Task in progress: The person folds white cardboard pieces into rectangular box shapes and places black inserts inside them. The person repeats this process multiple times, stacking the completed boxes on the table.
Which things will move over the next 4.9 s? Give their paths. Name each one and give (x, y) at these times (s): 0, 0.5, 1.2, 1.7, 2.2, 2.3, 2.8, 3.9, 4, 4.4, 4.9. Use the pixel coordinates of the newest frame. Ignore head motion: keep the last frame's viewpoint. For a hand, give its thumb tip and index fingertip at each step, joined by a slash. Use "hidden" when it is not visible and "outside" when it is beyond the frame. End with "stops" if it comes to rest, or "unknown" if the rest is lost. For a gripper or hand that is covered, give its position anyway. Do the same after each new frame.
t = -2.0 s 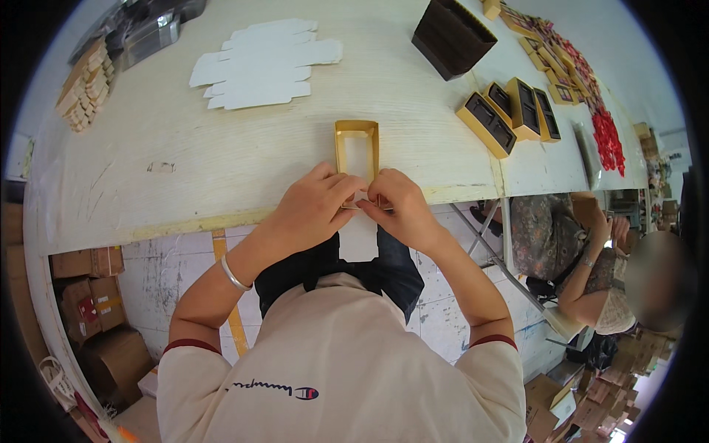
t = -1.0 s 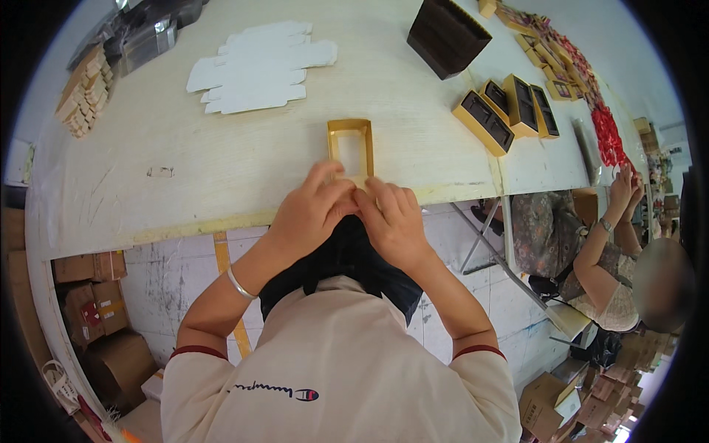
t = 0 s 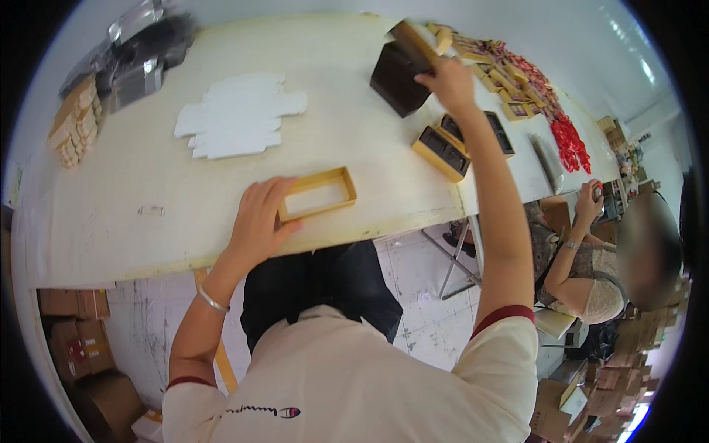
gold cardboard box: (317, 194) (305, 204) (322, 223) (330, 212) (323, 215) (322, 213) (347, 198) (497, 125) stops
black plastic insert: (414, 47) (354, 213) (323, 211) (331, 206) (324, 205) (324, 207) (348, 192) (503, 118) stops
white and gold cardboard box blank: hidden hidden hidden hidden hidden hidden (317, 103) (219, 97) (223, 109) (342, 185) (346, 185)
left hand: (298, 224)/(297, 177) (300, 225)/(313, 171) (301, 223)/(322, 179) (328, 243)/(332, 179) (318, 253)/(335, 195) (315, 247)/(333, 196) (337, 342)/(366, 269) (198, 382)/(218, 353) (275, 257)/(261, 216) (312, 234)/(316, 216) (316, 223)/(312, 212)
right hand: (421, 76)/(435, 72) (378, 199)/(366, 196) (340, 199)/(343, 188) (359, 227)/(352, 212) (317, 262)/(336, 212) (313, 258)/(330, 210) (348, 238)/(352, 211) (282, 134)/(281, 129) (316, 146)/(312, 137) (370, 228)/(367, 212) (350, 221)/(350, 207)

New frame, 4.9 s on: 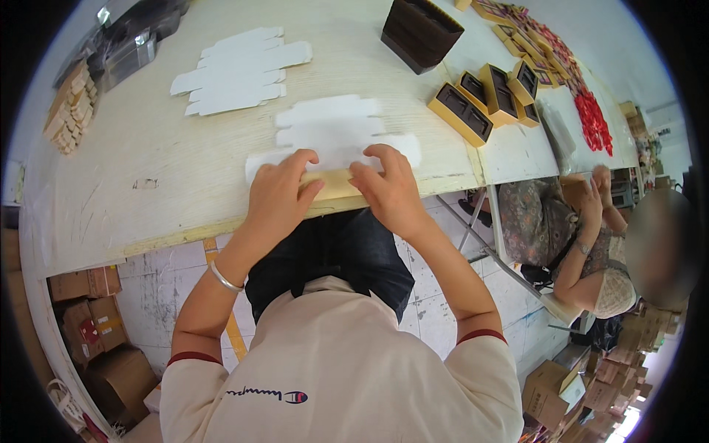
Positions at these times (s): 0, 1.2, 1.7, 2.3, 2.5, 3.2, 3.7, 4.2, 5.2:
white and gold cardboard box blank: (332, 144) (329, 196) (323, 183) (341, 162) (350, 170) (348, 171) (344, 164) (345, 148) (341, 146)
left hand: (318, 187)/(313, 175) (312, 164)/(320, 162) (322, 166)/(325, 169) (335, 195)/(325, 174) (337, 210)/(336, 168) (350, 216)/(339, 200) (347, 201)/(333, 187) (338, 187)/(337, 164) (331, 191)/(329, 183)
right hand: (355, 185)/(354, 170) (377, 236)/(365, 213) (346, 220)/(341, 207) (371, 185)/(364, 166) (351, 218)/(345, 200) (352, 211)/(356, 198) (357, 218)/(352, 197) (353, 192)/(354, 170) (349, 199)/(345, 188)

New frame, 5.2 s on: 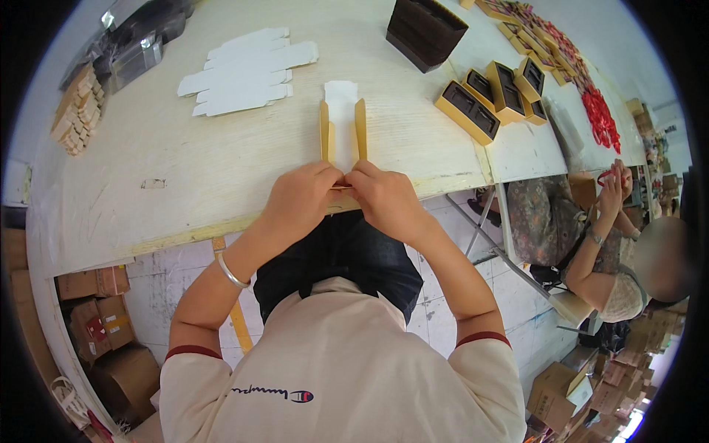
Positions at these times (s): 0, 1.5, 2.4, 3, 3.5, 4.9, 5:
white and gold cardboard box blank: (343, 142) (335, 169) (324, 155) (334, 151) (341, 156) (333, 161) (332, 161)
left hand: (337, 190)/(335, 182) (323, 223)/(329, 201) (328, 188)/(328, 168) (322, 198)/(323, 191) (335, 199)/(329, 193) (321, 190)/(312, 149) (316, 192)/(306, 145)
right hand: (356, 198)/(352, 187) (348, 212)/(354, 201) (340, 191)/(340, 174) (344, 203)/(338, 192) (359, 120)/(362, 116) (444, 35)/(453, 33) (443, 33)/(449, 32)

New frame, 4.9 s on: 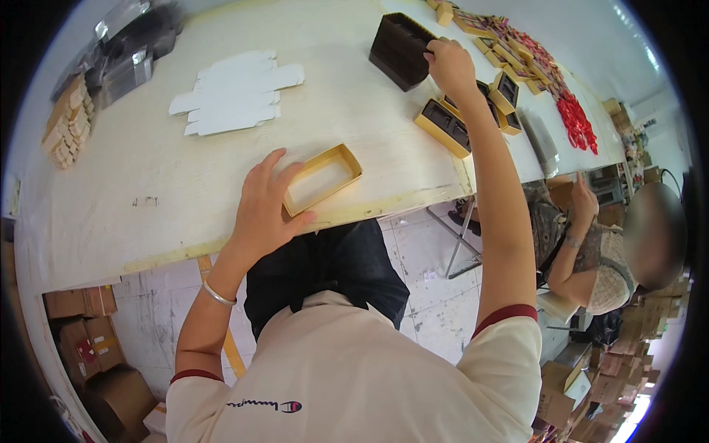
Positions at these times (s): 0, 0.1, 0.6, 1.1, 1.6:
white and gold cardboard box blank: (321, 179) (320, 180) (319, 181) (312, 194) (331, 208)
black plastic insert: (410, 33) (410, 33) (442, 29) (367, 182) (334, 188)
left hand: (310, 207)/(301, 168) (305, 210)/(295, 164) (299, 213)/(290, 156) (316, 219)/(323, 153) (312, 213)/(327, 162)
right hand: (423, 55)/(431, 53) (422, 53)/(427, 51) (479, 34)/(470, 35) (393, 150)/(404, 164) (371, 220)/(359, 191)

